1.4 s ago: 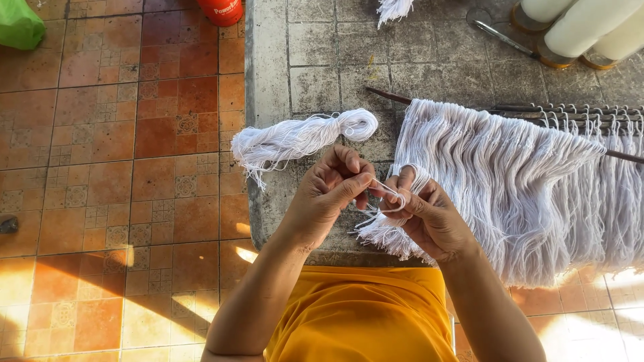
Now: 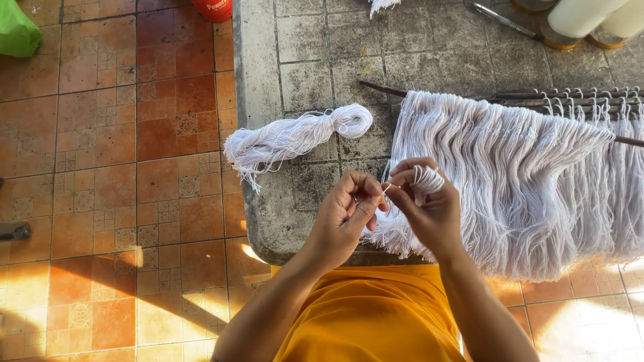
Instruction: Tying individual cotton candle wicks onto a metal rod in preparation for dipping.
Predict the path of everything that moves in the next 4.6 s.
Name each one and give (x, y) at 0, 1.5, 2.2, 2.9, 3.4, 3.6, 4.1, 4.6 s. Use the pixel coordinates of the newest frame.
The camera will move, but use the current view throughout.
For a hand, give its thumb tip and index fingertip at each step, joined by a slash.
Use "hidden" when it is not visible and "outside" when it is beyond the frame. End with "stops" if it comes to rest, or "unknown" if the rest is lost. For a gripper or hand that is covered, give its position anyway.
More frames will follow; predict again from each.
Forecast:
small looped bunch of white wicks: (421, 181) (388, 178) (397, 168) (354, 154) (350, 145) (354, 150) (402, 126) (404, 168)
metal rod draped with wicks: (515, 114) (515, 114) (515, 114) (508, 123) (505, 124) (507, 124) (515, 123) (517, 124)
left hand: (377, 196)/(376, 197) (363, 201)/(362, 209) (401, 165)/(397, 133) (343, 109)/(342, 99) (339, 96)/(334, 88) (357, 104)/(353, 94) (403, 137)/(402, 129) (392, 270)/(391, 269)
right hand: (386, 186)/(390, 187) (410, 170)/(401, 171) (404, 156)/(393, 146) (443, 122)/(445, 102) (447, 131)/(445, 108) (448, 130)/(446, 108) (447, 124)/(449, 105) (445, 119)/(447, 98)

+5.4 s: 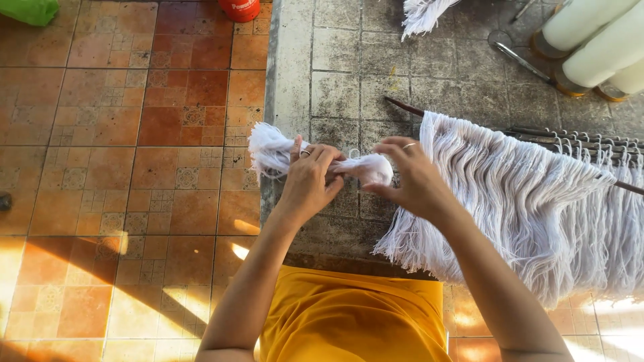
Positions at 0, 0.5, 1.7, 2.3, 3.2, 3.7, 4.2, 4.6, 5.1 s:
knotted bundle of white wicks: (317, 164) (339, 168) (315, 174) (304, 160) (311, 155) stops
white cotton wick strand: hidden hidden hidden (400, 315) (417, 176) (420, 175) (391, 188) (399, 178) (408, 179)
left hand: (338, 180)/(340, 162) (343, 180)/(353, 159) (362, 175)/(369, 172) (350, 151)/(363, 149) (347, 188)/(346, 193) (351, 178)/(345, 175) (338, 176)/(339, 173) (334, 176)/(334, 172) (350, 178)/(345, 179)
right hand: (370, 188)/(377, 160) (385, 173)/(391, 155) (390, 177)/(394, 176) (428, 294)/(431, 294) (477, 148)/(485, 152) (366, 195)/(369, 175) (391, 182)/(390, 200) (401, 185)/(410, 173) (368, 184)/(371, 179)

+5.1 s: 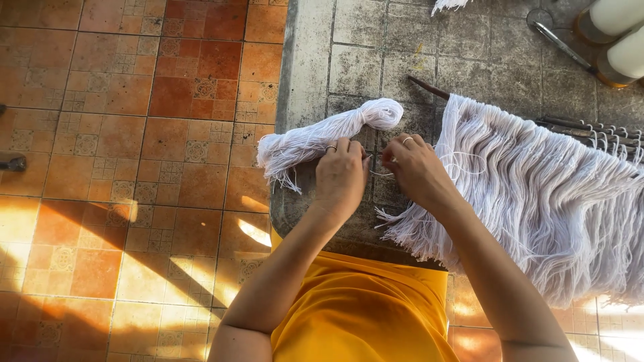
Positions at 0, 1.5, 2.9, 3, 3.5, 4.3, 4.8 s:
white cotton wick strand: (428, 164) (422, 168) (449, 153) (453, 160) (417, 186) (446, 171) (437, 175)
left hand: (367, 160)/(361, 160) (405, 179)/(402, 161) (432, 157)/(425, 156) (448, 162)/(442, 162) (432, 188)/(434, 187) (445, 221)/(440, 219) (426, 172)/(428, 171)
right hand: (385, 166)/(388, 162) (444, 150)/(437, 150) (481, 182)/(488, 156) (452, 180)/(463, 152) (435, 196)/(435, 187) (446, 169)/(450, 168) (434, 181)/(437, 180)

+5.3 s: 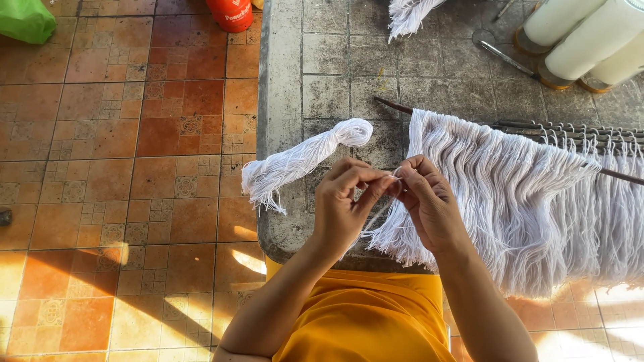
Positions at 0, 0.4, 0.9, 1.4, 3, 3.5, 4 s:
white cotton wick strand: (393, 178) (381, 180) (388, 186) (384, 182) (443, 172) (454, 219) (470, 286)
left hand: (387, 179)/(386, 179) (365, 165)/(373, 174) (375, 177)/(376, 184) (375, 176)/(376, 172) (392, 187)/(395, 207) (353, 148)/(349, 132) (356, 159)/(359, 156)
right hand: (406, 170)/(401, 175) (394, 179)/(386, 184) (395, 176)/(381, 171) (387, 190)/(384, 199) (515, 161)/(457, 125) unknown

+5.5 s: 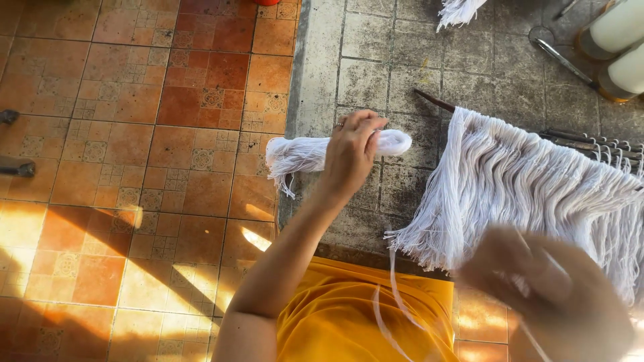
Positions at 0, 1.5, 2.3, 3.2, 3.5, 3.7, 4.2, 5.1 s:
white cotton wick strand: (533, 340) (467, 277) (483, 301) (515, 300) (509, 292) (502, 293) (497, 293) (489, 292)
white cotton wick strand: (402, 307) (416, 176) (435, 178) (420, 176) (423, 175) (420, 189) (406, 182) (416, 186)
left hand: (379, 136)/(386, 126) (336, 185)/(330, 189) (372, 188)/(369, 179) (408, 178)/(410, 176) (410, 191)/(413, 192) (425, 196)/(428, 197) (427, 197)/(425, 189) (433, 180)/(437, 168)
right hand: (479, 278)/(489, 281) (370, 194)/(371, 184) (370, 195)/(365, 192) (426, 186)/(425, 167) (423, 169)/(423, 163) (420, 188)/(421, 177) (440, 175)/(441, 173) (439, 173)/(436, 186)

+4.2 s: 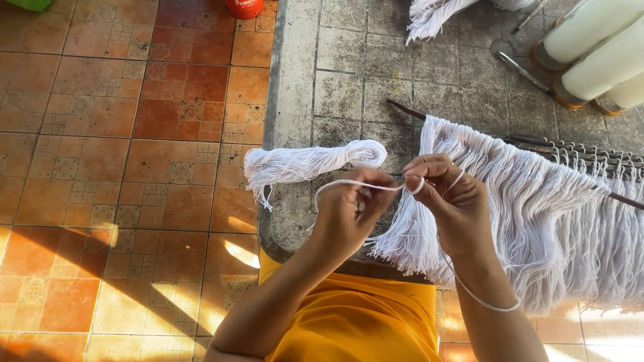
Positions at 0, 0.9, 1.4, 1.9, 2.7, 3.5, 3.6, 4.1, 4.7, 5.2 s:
white cotton wick strand: (467, 290) (460, 290) (453, 289) (456, 288) (463, 293) (456, 281) (452, 283) (452, 278) (399, 188) (393, 190)
white cotton wick strand: (377, 187) (388, 190) (398, 187) (386, 184) (387, 187) (390, 193) (390, 195) (413, 188) (396, 193) (389, 193)
left hand: (397, 201)/(395, 193) (402, 183)/(404, 172) (391, 187)/(388, 188) (366, 171)/(352, 169) (387, 175)/(375, 156) (385, 173)/(386, 154) (389, 170)/(391, 157) (414, 201)/(411, 197) (352, 218)/(351, 219) (380, 202)/(378, 196)
right hand: (409, 179)/(411, 177) (410, 177)/(407, 190) (409, 166)/(403, 181) (405, 179)/(390, 190) (382, 195)/(386, 185) (402, 190)/(401, 203) (405, 188)/(400, 202) (474, 164)/(410, 127) (477, 153)/(422, 130) (408, 174)/(372, 155)

